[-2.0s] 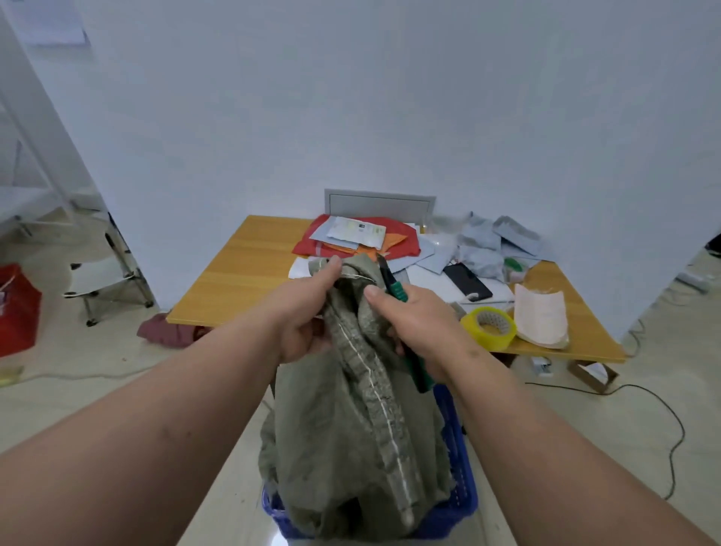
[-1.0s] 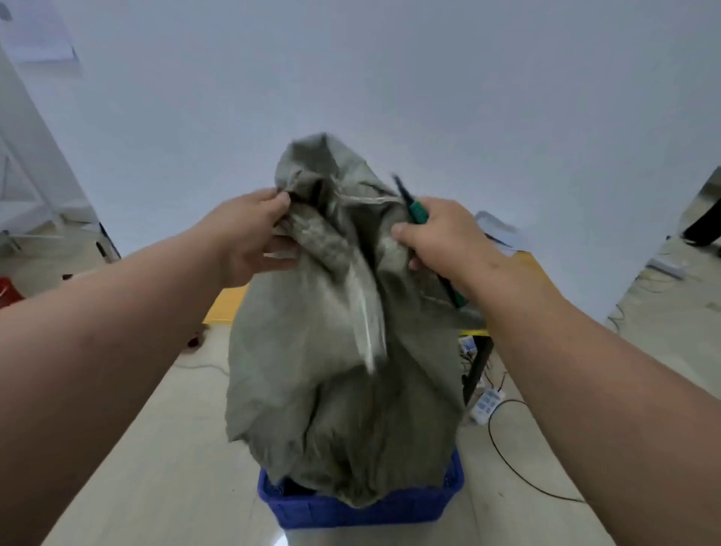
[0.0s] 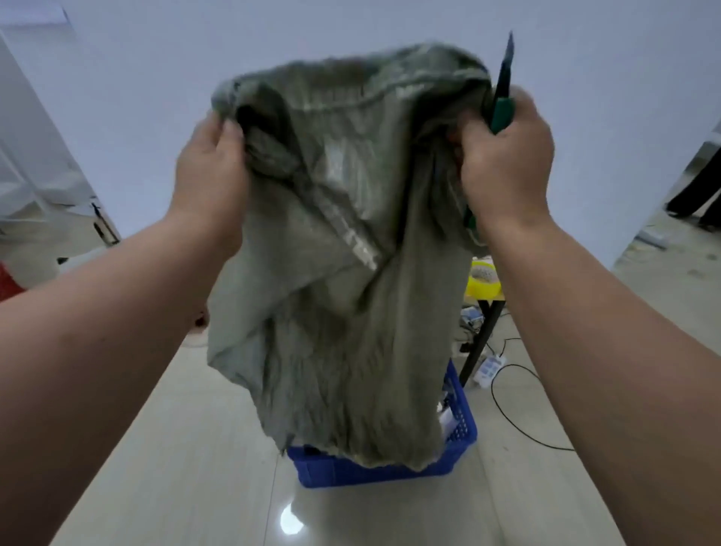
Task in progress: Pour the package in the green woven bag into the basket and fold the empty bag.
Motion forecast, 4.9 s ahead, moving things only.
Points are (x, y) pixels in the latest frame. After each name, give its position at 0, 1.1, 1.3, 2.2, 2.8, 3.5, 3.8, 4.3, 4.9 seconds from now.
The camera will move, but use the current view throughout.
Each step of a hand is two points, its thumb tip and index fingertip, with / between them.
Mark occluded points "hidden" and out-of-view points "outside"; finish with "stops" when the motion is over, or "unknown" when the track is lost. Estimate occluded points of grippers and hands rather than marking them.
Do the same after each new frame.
green woven bag: (349, 259) (383, 360) (385, 351) (351, 367) (304, 370) (319, 405) (325, 413) (331, 422) (321, 395)
green utility knife: (497, 126) (415, 287) (422, 268) (403, 264) (323, 275) (328, 317) (378, 341) (370, 356) (372, 370)
left hand: (229, 117)/(248, 109) (352, 240)/(369, 246) (345, 247)/(324, 203) (302, 278)/(314, 282) (272, 264)/(262, 216) (296, 314)/(300, 332) (293, 302)/(279, 304) (331, 354)/(319, 349) (323, 324)/(321, 353)
right hand: (470, 113)/(471, 122) (366, 294)/(377, 270) (385, 279)/(381, 260) (363, 284)/(359, 265) (277, 279)/(278, 279) (293, 350)/(283, 289) (333, 339)/(339, 336) (337, 355)/(355, 347) (344, 345)/(328, 347)

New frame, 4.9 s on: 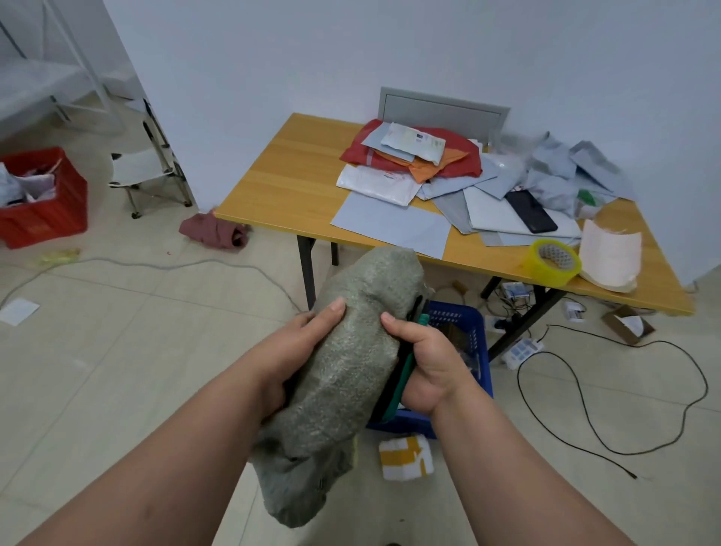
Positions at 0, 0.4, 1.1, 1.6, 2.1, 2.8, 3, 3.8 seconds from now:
green woven bag: (338, 377) (338, 368) (349, 389) (365, 384) (357, 399) (382, 396) (373, 393) (378, 350)
green utility knife: (403, 360) (410, 344) (414, 376) (426, 376) (434, 361) (449, 346) (453, 342) (443, 371)
left hand: (354, 299)/(347, 324) (345, 312)/(317, 287) (371, 333)/(363, 332) (377, 339)/(352, 304) (380, 343)/(335, 318) (396, 329)/(373, 328) (395, 338)/(348, 306) (402, 312)/(373, 290)
right hand: (375, 325)/(357, 319) (371, 308)/(393, 306) (371, 328)/(375, 328) (377, 339)/(394, 329) (392, 332)/(412, 326) (406, 343)/(387, 335) (413, 330)/(431, 333) (409, 319)/(396, 311)

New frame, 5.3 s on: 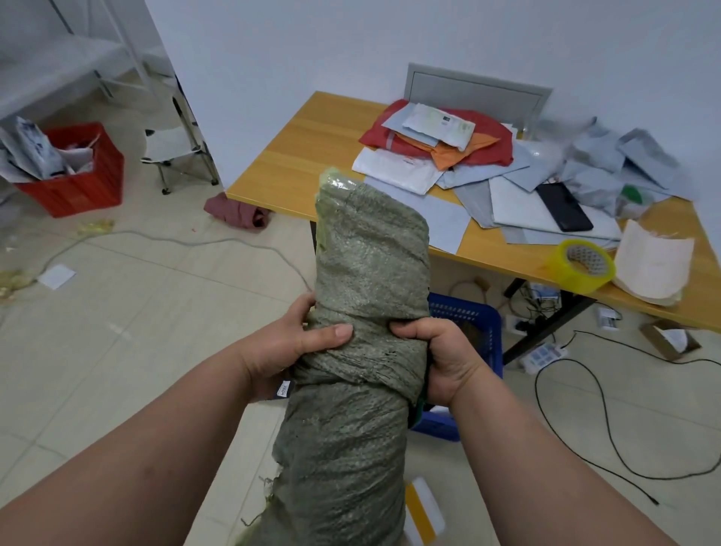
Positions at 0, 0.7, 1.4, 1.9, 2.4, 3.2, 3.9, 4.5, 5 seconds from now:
green woven bag: (358, 366) (296, 334) (153, 281) (102, 248) (41, 202) (156, 150) (260, 190) (285, 233) (289, 231)
green utility knife: (420, 403) (395, 360) (240, 342) (145, 263) (84, 185) (170, 142) (258, 174) (300, 227) (304, 213)
left hand: (356, 335)/(348, 298) (275, 275)/(234, 277) (74, 239)/(77, 264) (37, 215)/(63, 226) outside/(11, 179) (124, 108)/(133, 122) (239, 162)/(242, 174) (264, 212)/(256, 216) (274, 217)/(271, 213)
right hand: (388, 337)/(362, 323) (332, 343)/(362, 315) (223, 295)/(229, 308) (125, 210)/(136, 234) (54, 157)/(72, 176) (166, 126)/(169, 132) (261, 165)/(263, 169) (294, 211)/(309, 220) (295, 211)/(311, 209)

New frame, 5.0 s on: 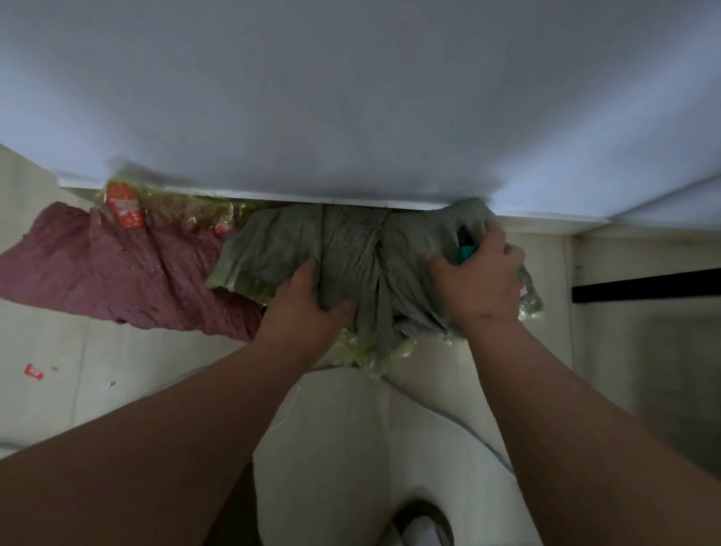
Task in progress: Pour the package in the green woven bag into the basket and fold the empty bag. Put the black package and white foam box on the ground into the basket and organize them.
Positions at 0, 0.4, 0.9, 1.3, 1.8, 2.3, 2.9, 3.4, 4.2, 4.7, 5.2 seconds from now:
green woven bag: (366, 276) (381, 255) stops
green utility knife: (469, 253) (399, 523) hidden hidden hidden outside outside hidden hidden outside outside
left hand: (352, 297)/(311, 256) (268, 493)/(229, 420) unknown
right hand: (429, 253)/(485, 221) (364, 495)/(395, 443) unknown

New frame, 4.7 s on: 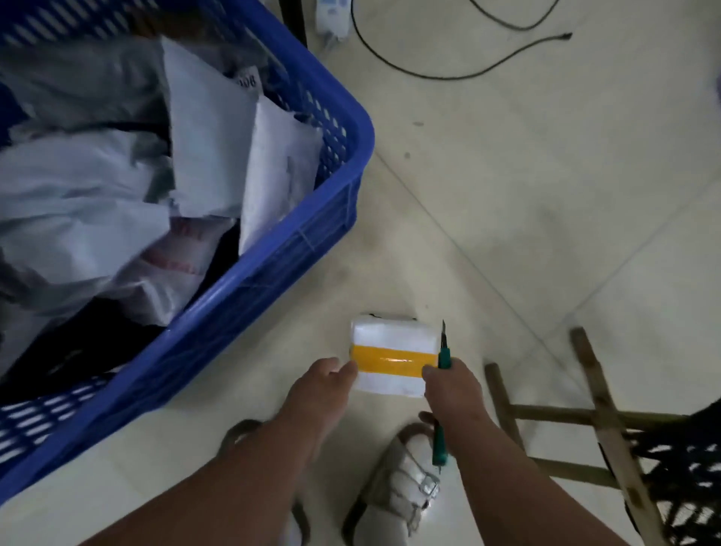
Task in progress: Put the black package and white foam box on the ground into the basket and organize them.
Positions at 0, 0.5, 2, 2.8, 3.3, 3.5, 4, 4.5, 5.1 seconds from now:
green utility knife: (442, 394) (441, 393) (136, 24) (270, 169) (304, 200) (243, 269) (132, 295) (104, 129) (121, 146)
blue plastic basket: (135, 225) (135, 225) (135, 225) (83, 239) (115, 377) (59, 432) outside (211, 424) (211, 424)
white foam box with yellow tape: (393, 356) (395, 356) outside stops
left hand: (351, 360)/(340, 356) (359, 338)/(351, 334) outside (251, 271)/(231, 267) (244, 432)/(226, 433) unknown
right hand: (434, 373)/(432, 377) (426, 387)/(426, 382) (117, 56)/(140, 63) (267, 173)/(267, 172) (288, 218)/(298, 217) (237, 278)/(250, 279) (149, 323)/(141, 331) (118, 158)/(121, 163) (127, 141)/(111, 148)

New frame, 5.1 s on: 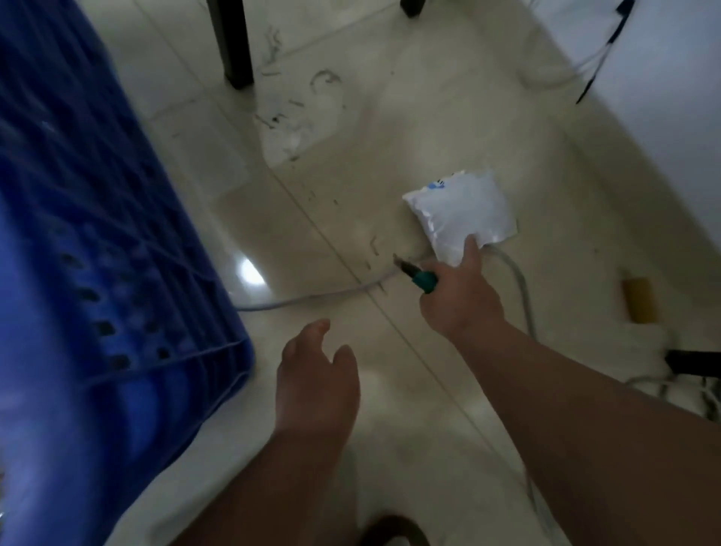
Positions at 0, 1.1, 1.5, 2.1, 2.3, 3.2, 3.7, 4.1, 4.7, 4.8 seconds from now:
blue plastic basket: (90, 293) (90, 293) (90, 293) hidden hidden outside hidden hidden hidden hidden
small white pouch with blue mark: (462, 214) (521, 391) outside outside stops

